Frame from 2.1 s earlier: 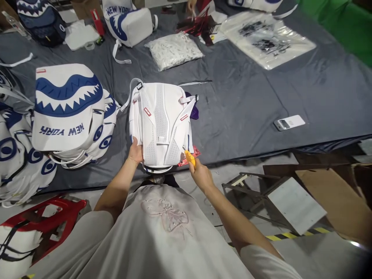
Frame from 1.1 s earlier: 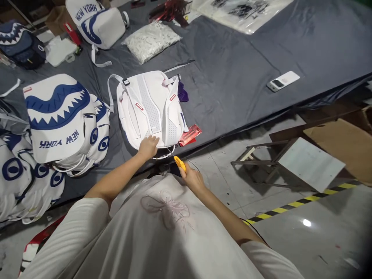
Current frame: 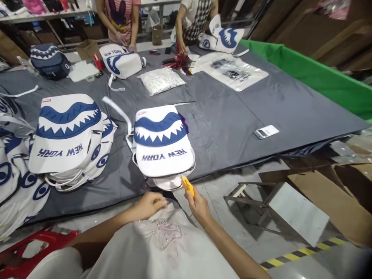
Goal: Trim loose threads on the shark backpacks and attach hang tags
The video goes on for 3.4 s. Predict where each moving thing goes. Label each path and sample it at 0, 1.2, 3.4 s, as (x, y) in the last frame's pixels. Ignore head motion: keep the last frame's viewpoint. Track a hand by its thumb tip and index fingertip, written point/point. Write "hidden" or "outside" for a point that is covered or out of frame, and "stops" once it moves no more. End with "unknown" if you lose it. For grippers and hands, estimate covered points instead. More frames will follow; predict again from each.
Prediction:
orange air blow gun: (188, 186) (187, 180) (171, 160)
white and blue shark backpack: (163, 143) (170, 143) (170, 140)
right hand: (187, 190)/(186, 185) (182, 174)/(187, 174) (172, 167)/(172, 160)

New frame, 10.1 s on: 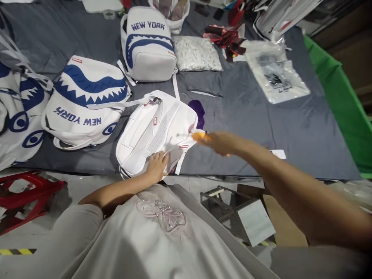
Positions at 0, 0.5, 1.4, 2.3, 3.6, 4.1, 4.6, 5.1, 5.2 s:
orange air blow gun: (202, 137) (212, 169) (219, 161) (180, 178) (168, 197) (173, 200) (190, 207) (184, 196) (189, 195)
white and blue shark backpack: (156, 133) (158, 131) (164, 129) (168, 132) (170, 132) (169, 130) (192, 130) (168, 127) (170, 126)
left hand: (166, 171)/(169, 153) (165, 169)/(172, 158) (184, 159)/(182, 145) (136, 136)/(150, 141) (151, 169)/(158, 152) (155, 169)/(167, 161) (164, 151)/(168, 145) (156, 142)/(161, 138) (161, 132)/(162, 130)
right hand: (201, 134)/(210, 143) (210, 169)/(216, 178) (213, 166)/(218, 175) (176, 181)/(178, 177) (166, 201)/(168, 200) (170, 204)/(170, 203) (186, 210)/(182, 197) (183, 200)/(177, 199) (186, 201)/(179, 203)

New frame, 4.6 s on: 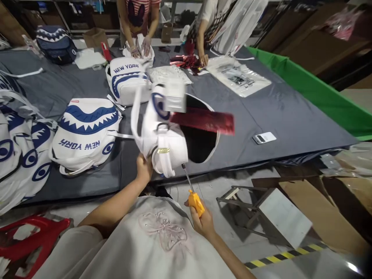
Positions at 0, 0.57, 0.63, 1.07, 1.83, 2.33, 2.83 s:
orange air blow gun: (196, 203) (188, 194) (192, 192) (195, 176) (198, 155) (177, 158) (177, 159)
white and blue shark backpack: (174, 130) (157, 134) (158, 133) (170, 137) (162, 140) (168, 135) (166, 137)
left hand: (157, 153)/(159, 148) (150, 149)/(153, 145) (151, 139)/(152, 137) (204, 150)/(194, 154) (166, 127)/(163, 132) (167, 129)/(163, 134) (167, 131)/(163, 136)
right hand: (191, 205)/(186, 196) (188, 198)/(183, 201) (190, 198)/(186, 204) unknown

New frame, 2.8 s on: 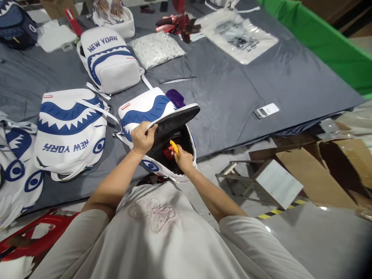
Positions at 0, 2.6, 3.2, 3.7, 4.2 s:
orange air blow gun: (174, 147) hidden (227, 46) (211, 105) (203, 137)
white and blue shark backpack: (156, 130) (165, 149) (139, 124) (113, 65) (106, 54)
white and blue shark backpack: (71, 130) (71, 130) (71, 130) (71, 130) (79, 131)
left hand: (156, 124)/(153, 129) (134, 120)/(129, 118) (142, 146)/(147, 149) (129, 72)/(124, 74) (108, 129)/(105, 134)

